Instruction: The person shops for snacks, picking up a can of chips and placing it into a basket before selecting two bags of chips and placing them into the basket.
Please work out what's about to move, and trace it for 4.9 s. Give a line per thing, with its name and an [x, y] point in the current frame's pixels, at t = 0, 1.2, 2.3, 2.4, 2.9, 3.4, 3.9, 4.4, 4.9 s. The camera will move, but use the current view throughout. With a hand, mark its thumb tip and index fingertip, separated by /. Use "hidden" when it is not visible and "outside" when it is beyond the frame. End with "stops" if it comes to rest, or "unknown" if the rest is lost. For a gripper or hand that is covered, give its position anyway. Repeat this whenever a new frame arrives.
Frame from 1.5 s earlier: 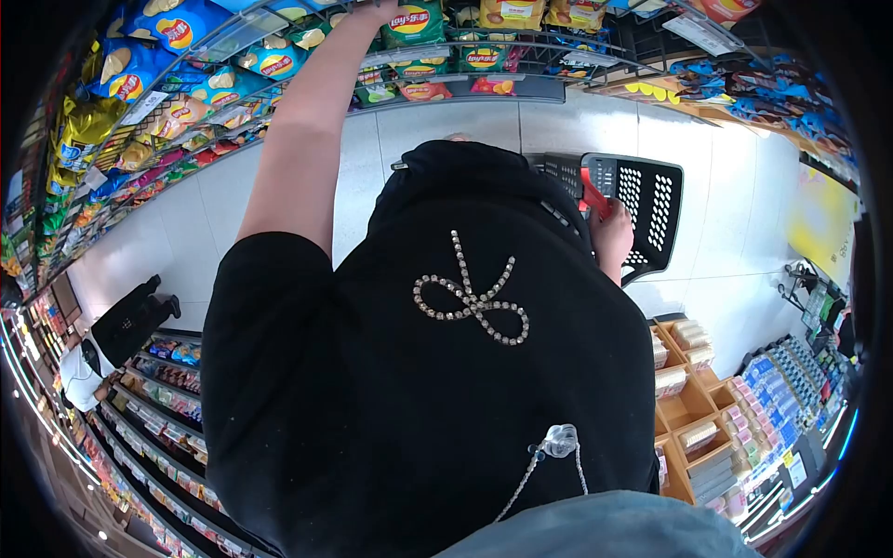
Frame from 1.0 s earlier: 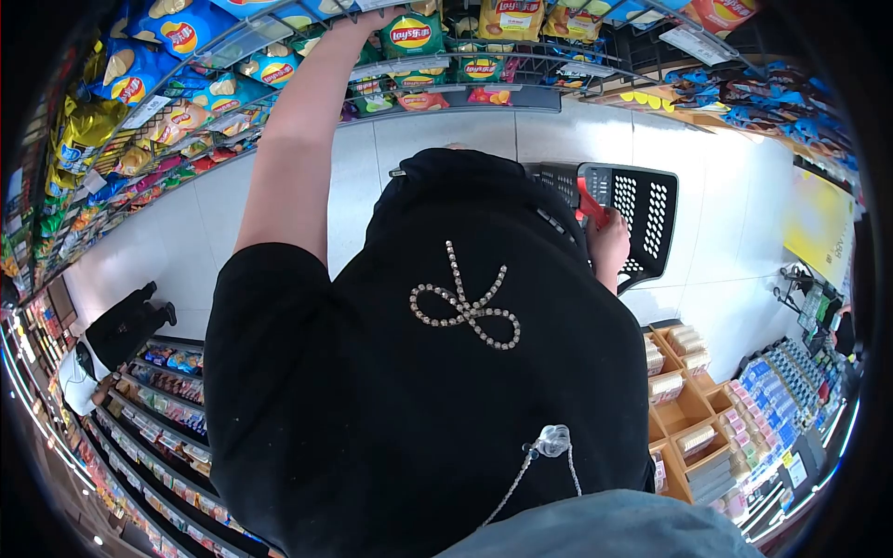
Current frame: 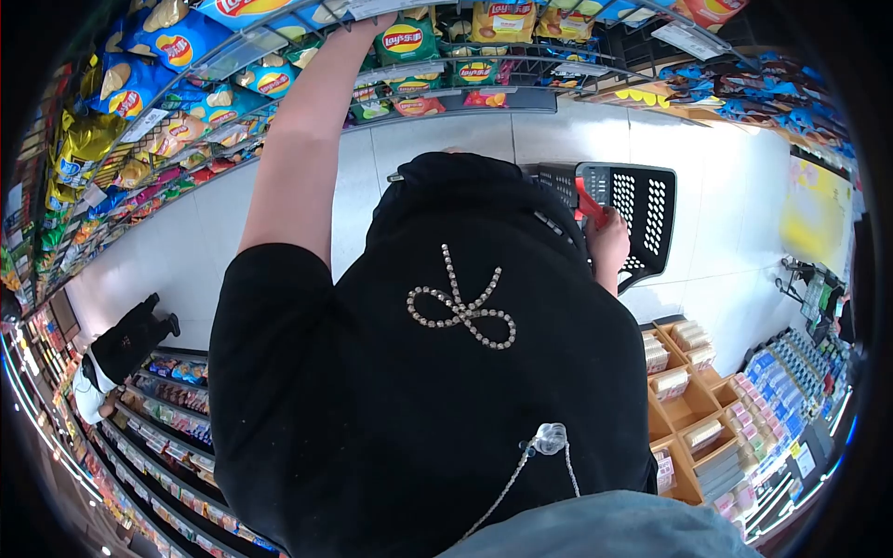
black shopping basket with red handle: [614, 219] [616, 211] [615, 210] [615, 210] [611, 209] [599, 205] [588, 215] [599, 246] [624, 270]
left hand: [400, 10]/outside [327, 41]/[315, 32] [309, 46]/[307, 46] [304, 43]/[305, 43] [331, 54]/[320, 49] [397, 158]/[389, 153] [391, 174]/[388, 166] [420, 215]/[419, 211] [411, 251]/[404, 251]
right hand: [593, 214]/[607, 210] [593, 215]/[606, 211] [590, 215]/[605, 210] [591, 214]/[606, 210] [590, 214]/[606, 209] [593, 238]/[614, 231] [595, 237]/[604, 247] [585, 255]/[596, 260] [572, 281]/[584, 282]

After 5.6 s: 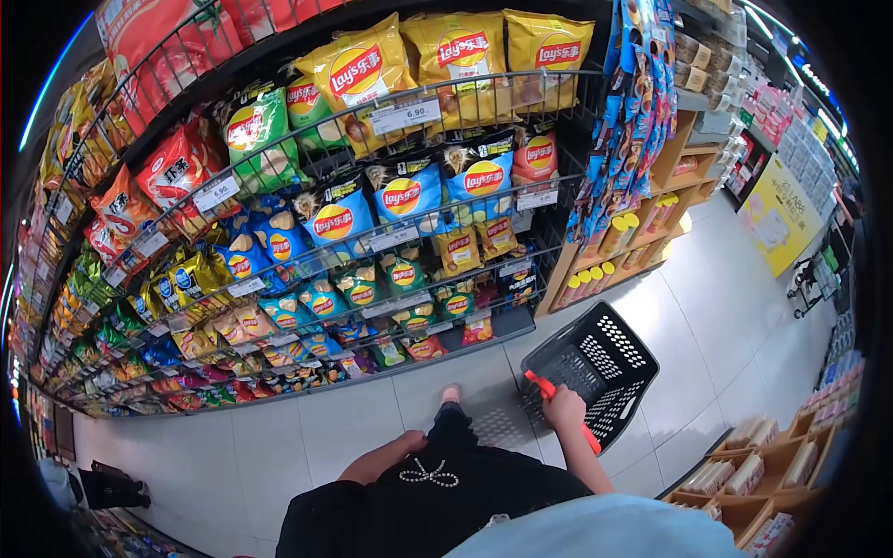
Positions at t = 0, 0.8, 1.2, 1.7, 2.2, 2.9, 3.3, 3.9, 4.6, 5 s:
left hand: [427, 444]/[423, 443] [415, 448]/[410, 447] [447, 432]/[437, 430] [406, 438]/[398, 442] [373, 514]/[371, 513] [383, 501]/[383, 498] [383, 487]/[383, 485] [385, 493]/[383, 491] [368, 492]/[366, 489] unknown

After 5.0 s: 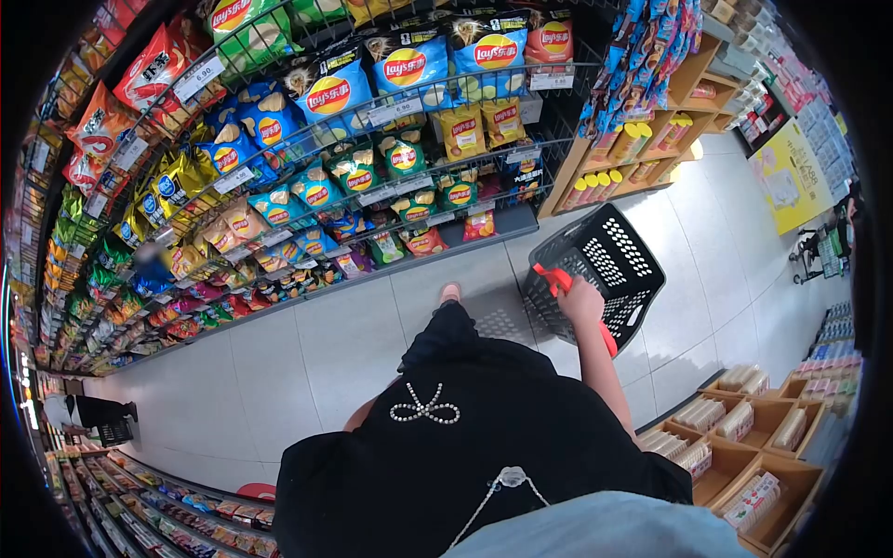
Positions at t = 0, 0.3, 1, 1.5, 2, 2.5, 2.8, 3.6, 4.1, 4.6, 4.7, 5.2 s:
blue Lay's lime chip bag: [331, 92] [331, 92] [331, 92] [331, 92] [331, 92] [331, 92] [331, 92] [335, 95] [330, 94] [324, 88] [324, 84] [431, 157]
black shopping basket with red handle: [596, 278] [573, 260] stops
right hand: [561, 290]/[576, 288] [753, 263]/[767, 234] unknown

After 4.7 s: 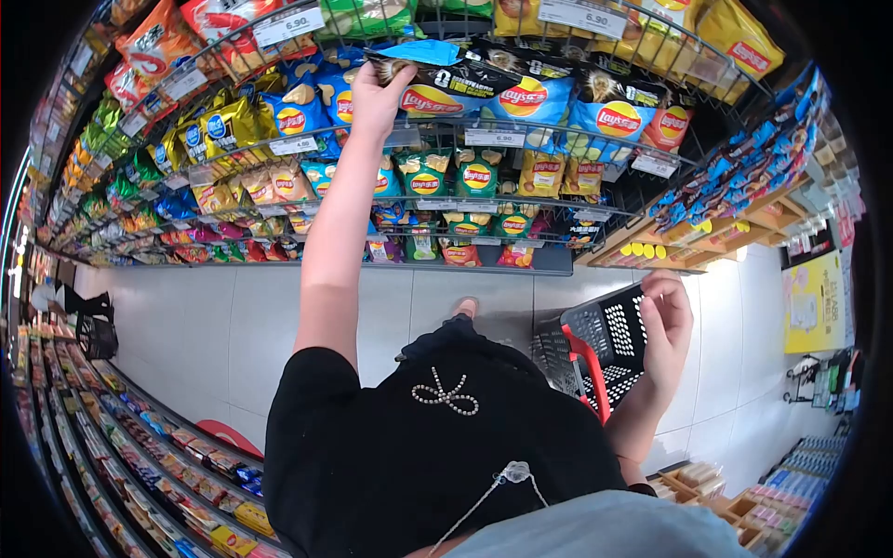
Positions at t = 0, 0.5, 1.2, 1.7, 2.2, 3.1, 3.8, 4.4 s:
blue Lay's lime chip bag: [438, 88] [573, 281] [559, 387] [585, 407] [599, 409] [571, 377] [580, 365] [585, 368]
left hand: [411, 69]/[402, 59] [503, 189]/[503, 176] [521, 277]/[541, 283] [559, 283]/[568, 295] [563, 334]/[571, 311] [539, 310]/[548, 308] [538, 311]/[542, 295] [538, 316]/[550, 313]
right hand: [641, 302]/[650, 297] [554, 351]/[619, 268] [564, 400]/[565, 357] [587, 417]/[586, 376] [593, 415]/[593, 384] [592, 378]/[585, 364] [605, 374]/[604, 376] [610, 382]/[612, 381]

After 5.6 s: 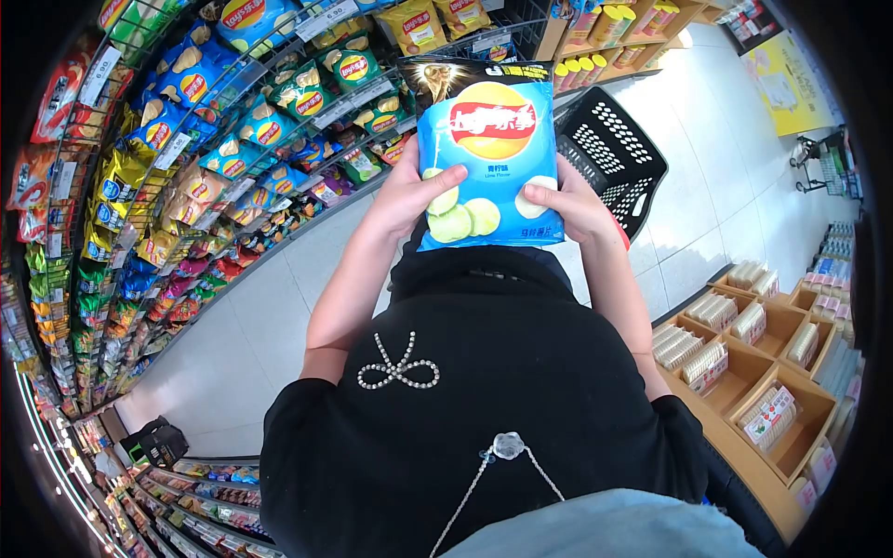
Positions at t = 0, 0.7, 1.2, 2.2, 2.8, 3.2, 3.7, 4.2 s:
blue Lay's lime chip bag: [486, 153] [412, 166] [391, 170] [480, 150] [459, 155] [449, 118] [353, 61] [339, 65]
left hand: [465, 167]/[445, 130] [413, 133]/[466, 132] [408, 142]/[487, 151] [436, 152]/[443, 129] [438, 192]/[434, 152] [432, 147]/[424, 115] [335, 93]/[331, 69] [324, 99]/[312, 69]
right hand: [524, 184]/[520, 152] [492, 289]/[452, 208] [487, 270]/[461, 235] [503, 197]/[512, 150] [491, 193]/[496, 154] [488, 167]/[486, 145] [402, 93]/[414, 98] [400, 68]/[420, 23]

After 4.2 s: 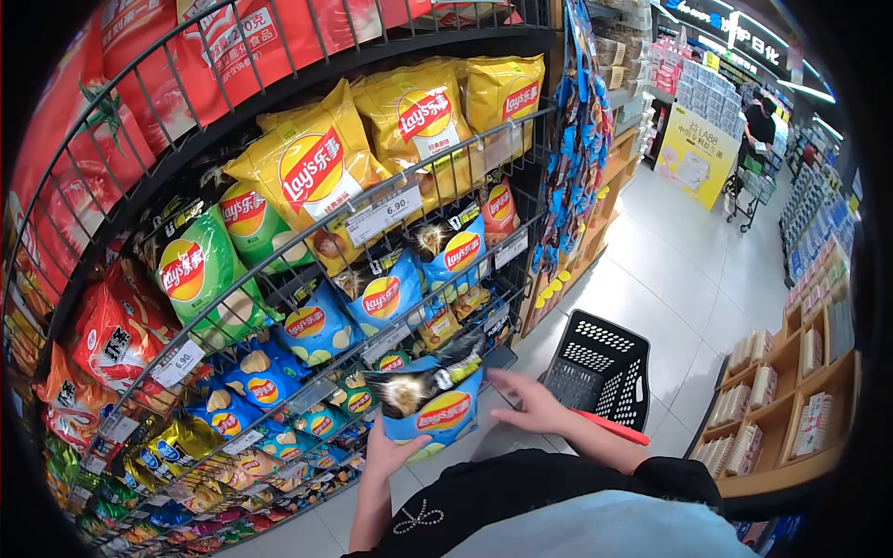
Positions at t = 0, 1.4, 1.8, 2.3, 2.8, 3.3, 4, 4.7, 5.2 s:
blue Lay's lime chip bag: [430, 405] [563, 368] [595, 365] [560, 406] [546, 419] [545, 419] [558, 392] stops
black shopping basket with red handle: [597, 374] [597, 374] [597, 374] [598, 374] [599, 372] [602, 366] [603, 349] [597, 352] [593, 366]
left hand: [428, 436]/[404, 406] [549, 359]/[546, 329] [575, 366]/[573, 355] [576, 412]/[576, 402] [578, 410]/[577, 402] [575, 410]/[575, 403] [576, 410]/[576, 401] [454, 468]/[446, 474] [461, 465]/[455, 467]
right hand: [494, 416]/[495, 372] [650, 315]/[654, 310] [629, 332]/[631, 333] [583, 388]/[583, 387] [564, 402]/[563, 404] [561, 401]/[560, 403] [563, 407]/[561, 410] [581, 393]/[587, 400] [572, 418]/[579, 407]

